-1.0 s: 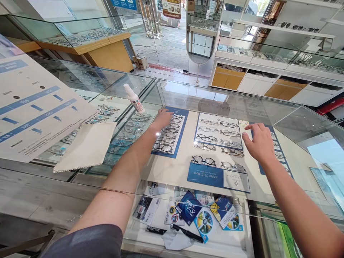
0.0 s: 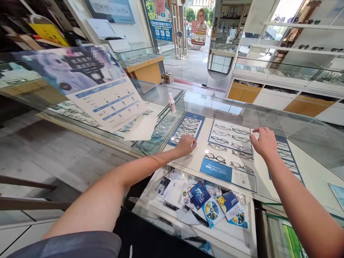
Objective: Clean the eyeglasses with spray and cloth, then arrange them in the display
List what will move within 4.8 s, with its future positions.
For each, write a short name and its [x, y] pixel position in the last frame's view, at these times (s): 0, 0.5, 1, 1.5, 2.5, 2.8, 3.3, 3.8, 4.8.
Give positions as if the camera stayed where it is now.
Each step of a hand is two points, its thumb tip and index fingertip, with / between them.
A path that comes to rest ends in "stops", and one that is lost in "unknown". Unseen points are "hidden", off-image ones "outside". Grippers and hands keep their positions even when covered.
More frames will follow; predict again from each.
printed lens advertising sign: [91, 86] [91, 86] [99, 85] [91, 72] [88, 73] stops
cream cleaning cloth: [144, 125] [144, 125] [144, 125] [144, 125] [141, 132] [169, 115] [201, 125] stops
white drawer with leaflets and colour discs: [199, 208] [199, 208] [199, 208] [199, 208] [199, 208] [199, 208] [199, 208] [199, 208] [205, 186]
left hand: [196, 143]/[195, 144] [142, 150]/[133, 158] [111, 121]/[112, 127] [103, 101]/[96, 98] [158, 121]/[150, 124] [163, 99]/[165, 105] [166, 112]/[165, 114] outside [172, 191]/[179, 174]

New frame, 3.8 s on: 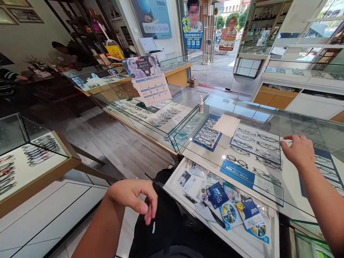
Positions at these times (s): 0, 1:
white drawer with leaflets and colour discs: [221, 204] [224, 184]
left hand: [148, 210]/[151, 220] [197, 178]/[202, 165]

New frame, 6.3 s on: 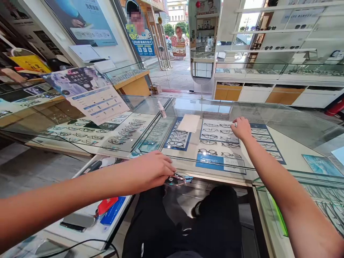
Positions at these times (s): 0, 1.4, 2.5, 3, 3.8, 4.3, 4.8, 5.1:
dark eyeglasses with blue tag: [179, 178] [219, 126] stops
thin-framed eyeglasses with blue tag: hidden hidden hidden hidden [128, 148] [163, 136] [197, 124] [216, 117]
left hand: [173, 174]/[172, 175] [213, 133]/[212, 131] unknown

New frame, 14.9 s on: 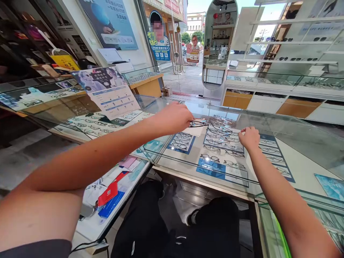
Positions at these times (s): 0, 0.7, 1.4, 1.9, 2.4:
dark-framed eyeglasses: [198, 123] [228, 112] [223, 113] stops
left hand: [188, 121]/[188, 123] [222, 114]/[221, 114] [203, 116]/[202, 117] [202, 115]/[199, 118] [196, 103]/[191, 113]

